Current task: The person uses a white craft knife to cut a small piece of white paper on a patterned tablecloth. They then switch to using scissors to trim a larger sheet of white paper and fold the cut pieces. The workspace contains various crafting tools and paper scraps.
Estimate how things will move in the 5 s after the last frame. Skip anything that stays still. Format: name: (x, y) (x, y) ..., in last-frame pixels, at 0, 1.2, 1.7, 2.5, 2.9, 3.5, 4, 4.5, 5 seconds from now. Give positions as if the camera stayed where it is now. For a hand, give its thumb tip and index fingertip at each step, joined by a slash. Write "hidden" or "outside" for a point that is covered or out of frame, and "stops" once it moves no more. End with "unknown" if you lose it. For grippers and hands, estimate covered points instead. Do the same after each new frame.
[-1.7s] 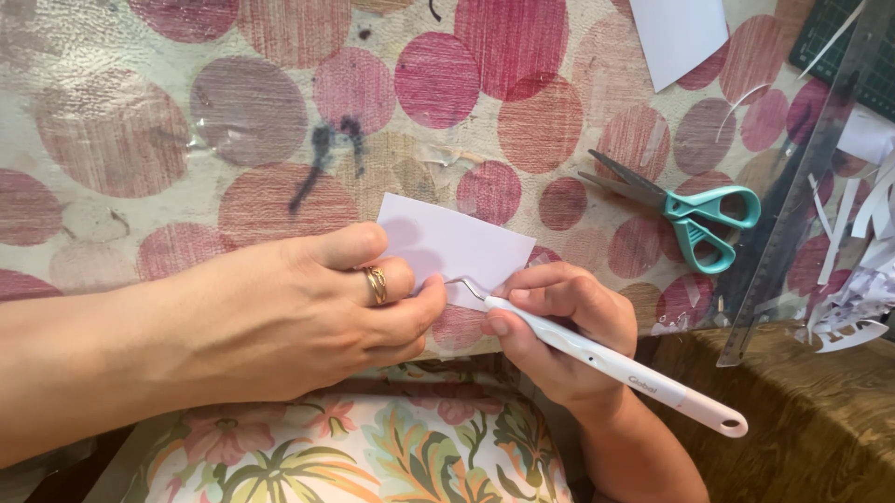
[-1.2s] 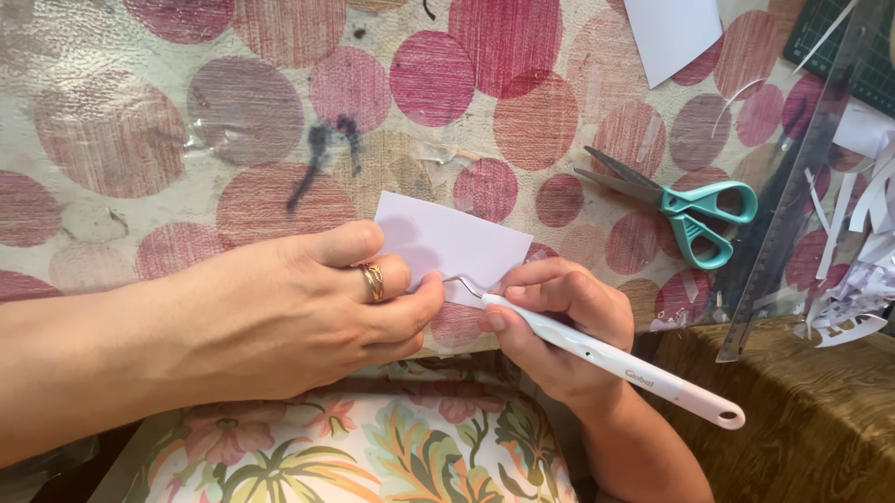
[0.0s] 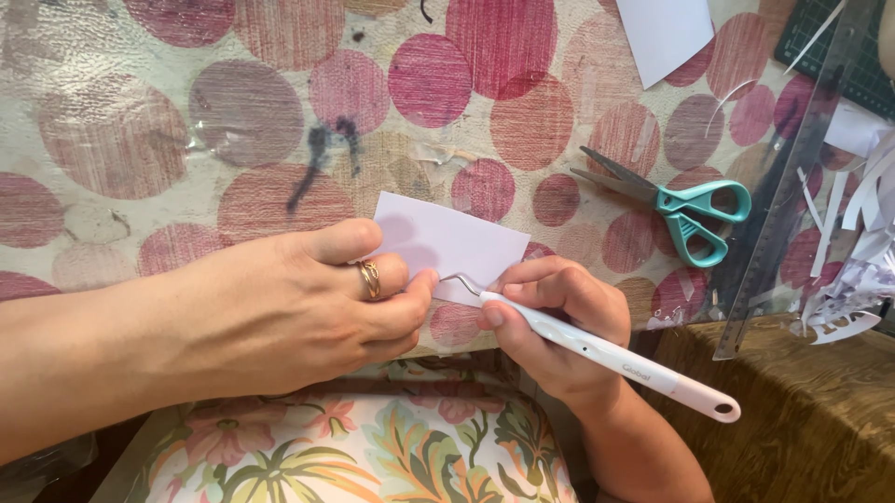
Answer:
white hooked craft tool: (596, 348) (609, 329) (607, 333) (608, 334) (613, 352) (529, 482) outside outside outside
left hand: (379, 335)/(413, 308) (376, 334)/(406, 314) (376, 332)/(407, 314) (377, 328)/(401, 312) (384, 327)/(409, 308) (415, 452)/(465, 414) outside outside (382, 463)/(379, 441)
right hand: (489, 308)/(521, 308) (494, 297)/(522, 298) (492, 299)/(525, 301) (498, 302)/(528, 301) (551, 319)/(570, 283) (461, 416)/(466, 403) (476, 473)/(485, 484) outside outside

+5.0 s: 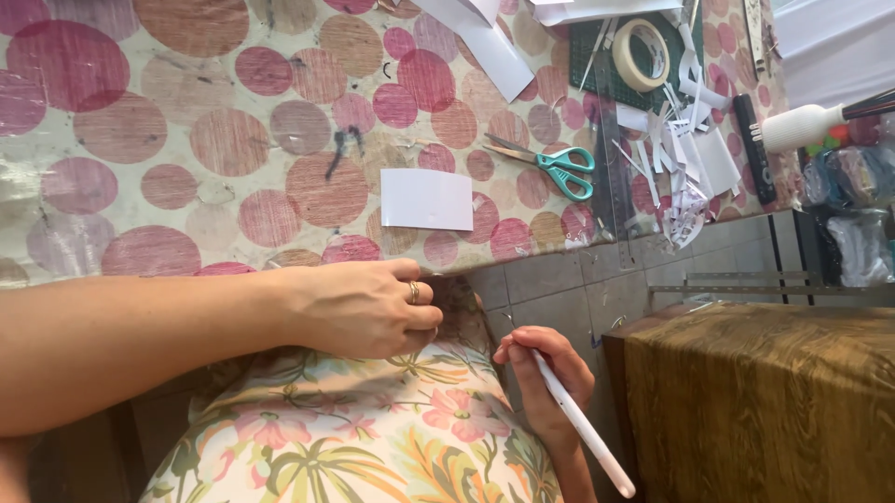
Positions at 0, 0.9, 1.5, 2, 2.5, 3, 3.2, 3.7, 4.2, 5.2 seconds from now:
white hooked craft tool: (565, 401) (597, 406) (636, 383) (567, 245) (533, 218) (529, 224) (530, 234) (530, 228) (528, 233) (533, 227)
small white paper rectangle: (427, 200) (427, 200) (427, 200) (438, 193) (435, 184) (434, 179) stops
left hand: (420, 338)/(413, 332) (414, 328)/(405, 322) (420, 278)/(432, 271) (410, 242)/(433, 227) (412, 240)/(432, 219) (412, 236)/(433, 214) (411, 232)/(433, 210) (412, 231)/(432, 208) (413, 233)/(431, 211) (407, 231)/(433, 201)
right hand: (516, 348)/(516, 339) (548, 352)/(545, 339) (601, 330)/(614, 315) (505, 228)/(516, 219) (469, 212)/(486, 215) (467, 221)/(485, 218) stops

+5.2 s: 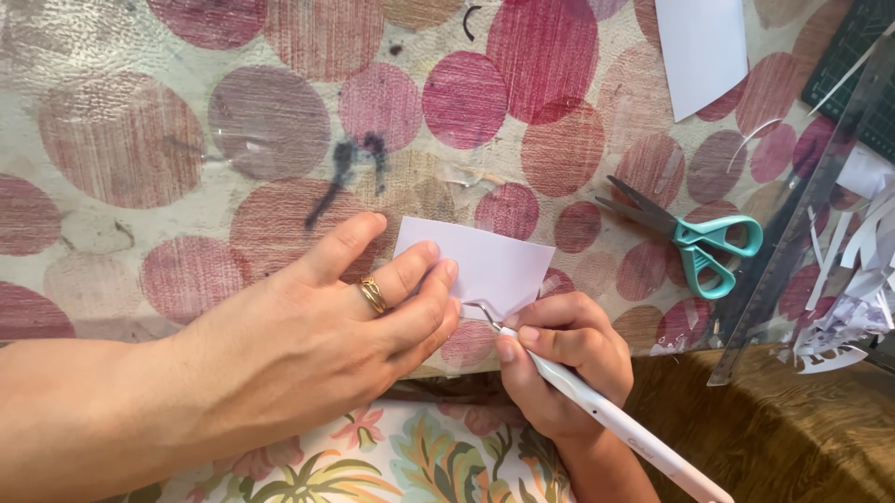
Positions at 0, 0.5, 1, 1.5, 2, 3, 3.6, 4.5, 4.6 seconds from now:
white hooked craft tool: (598, 407) (585, 411) (577, 408) (580, 408) (581, 411) (611, 410) (603, 412) stops

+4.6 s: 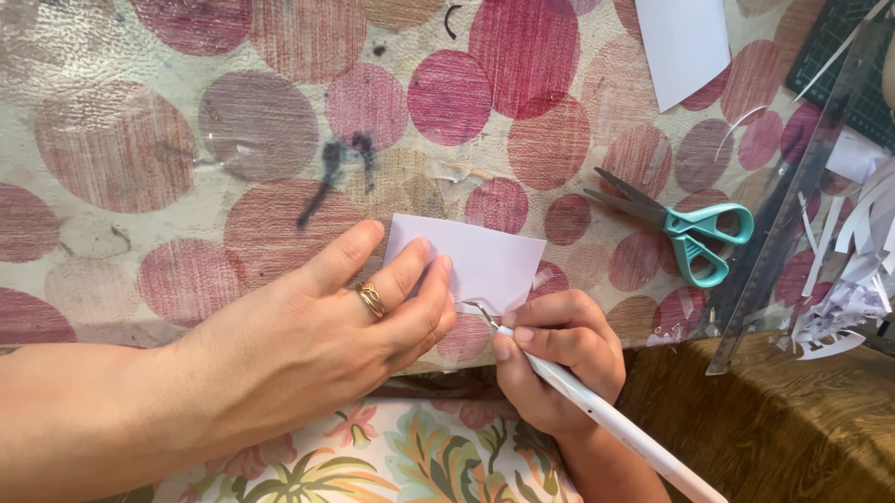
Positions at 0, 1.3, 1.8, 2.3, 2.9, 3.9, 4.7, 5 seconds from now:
white hooked craft tool: (596, 407) (590, 416) (593, 407) (586, 405) (587, 406) (602, 427) (594, 486) (590, 489)
left hand: (392, 343)/(450, 293) (404, 339)/(444, 301) (402, 340)/(438, 300) (402, 339)/(439, 300) (400, 340)/(440, 300) (401, 345)/(438, 307) (448, 428)/(410, 393) (420, 418)/(377, 413)
right hand: (500, 341)/(527, 347) (496, 344)/(525, 355) (499, 341)/(527, 350) (494, 340)/(523, 345) (493, 342)/(522, 347) (496, 356)/(521, 372) (473, 438)/(509, 424) (486, 439)/(522, 438)

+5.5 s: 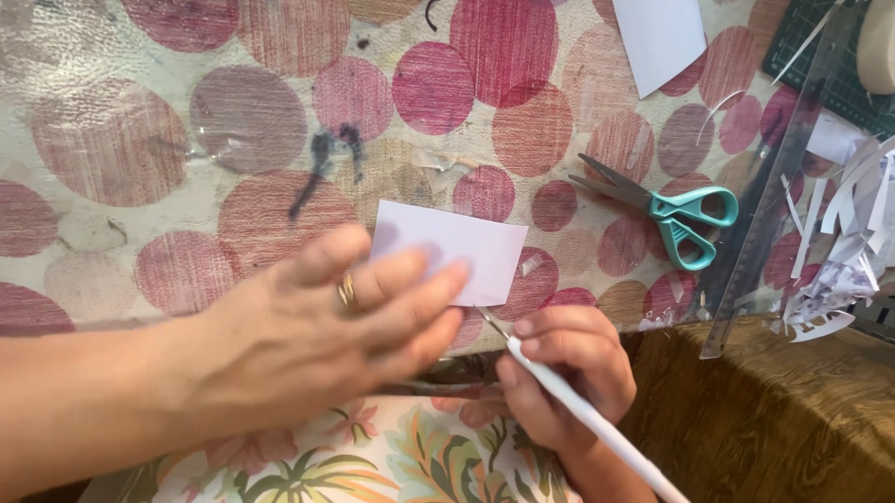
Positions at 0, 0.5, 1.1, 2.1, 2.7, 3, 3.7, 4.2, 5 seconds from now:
white hooked craft tool: (582, 408) (582, 375) (570, 375) (577, 376) (580, 372) (581, 373) (597, 371) (742, 397) (607, 141)
small white paper rectangle: (446, 254) (446, 248) (446, 246) (447, 248) (446, 249) (447, 249) (448, 251) (449, 252) (423, 283)
left hand: (367, 329)/(456, 318) (379, 327)/(436, 302) (382, 330)/(437, 298) (381, 329)/(440, 297) (382, 329)/(440, 297) (380, 329)/(438, 297) (385, 321)/(442, 293) (398, 327)/(454, 274) (418, 341)/(395, 311)
right hand: (504, 358)/(531, 352) (495, 316)/(524, 325) (490, 319)/(520, 330) (494, 317)/(523, 327) (496, 317)/(524, 326) (495, 315)/(524, 326) (513, 314)/(533, 321) (667, 342)/(673, 337) (719, 126)/(734, 143)

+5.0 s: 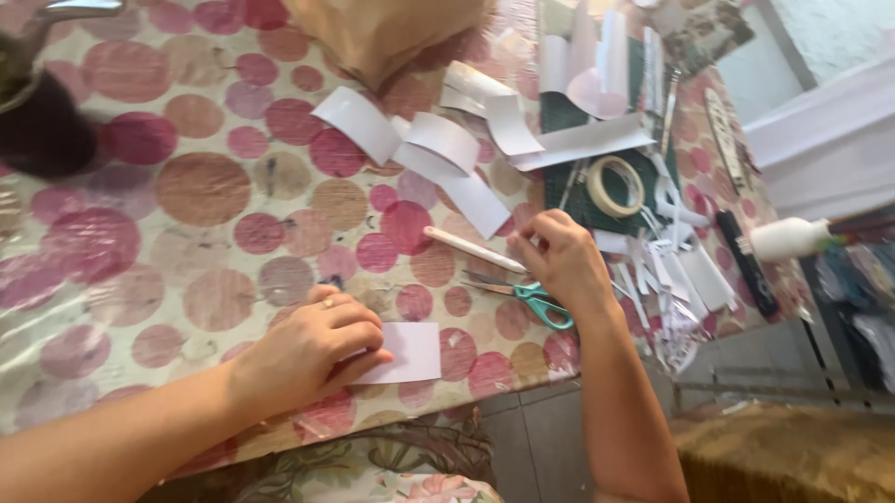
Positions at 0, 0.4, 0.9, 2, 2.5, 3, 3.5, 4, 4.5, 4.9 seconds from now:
small white paper rectangle: (392, 352) (405, 353) (400, 365) (400, 365) (407, 355) (443, 326) (357, 245) (361, 237) (362, 245) (356, 239)
long curled white sheet: (582, 142) (582, 142) (581, 139) (365, 264) (337, 265) (339, 277) (344, 317) (336, 315) stops
left hand: (389, 357)/(375, 350) (407, 412)/(369, 405) (386, 357)/(404, 338) (368, 301)/(370, 242) (319, 264)/(306, 190) (324, 284)/(321, 180) (339, 274)/(336, 209) (343, 275)/(330, 179) (346, 306)/(374, 247) (341, 303)/(364, 238)
right hand: (513, 240)/(525, 246) (538, 296)/(542, 293) (575, 199)/(555, 162) (442, 340)/(429, 308) (424, 389)/(437, 332) (464, 320)/(473, 237) (351, 230)/(361, 177) (377, 201)/(392, 165) (383, 197)/(395, 174) (541, 246)/(549, 230)

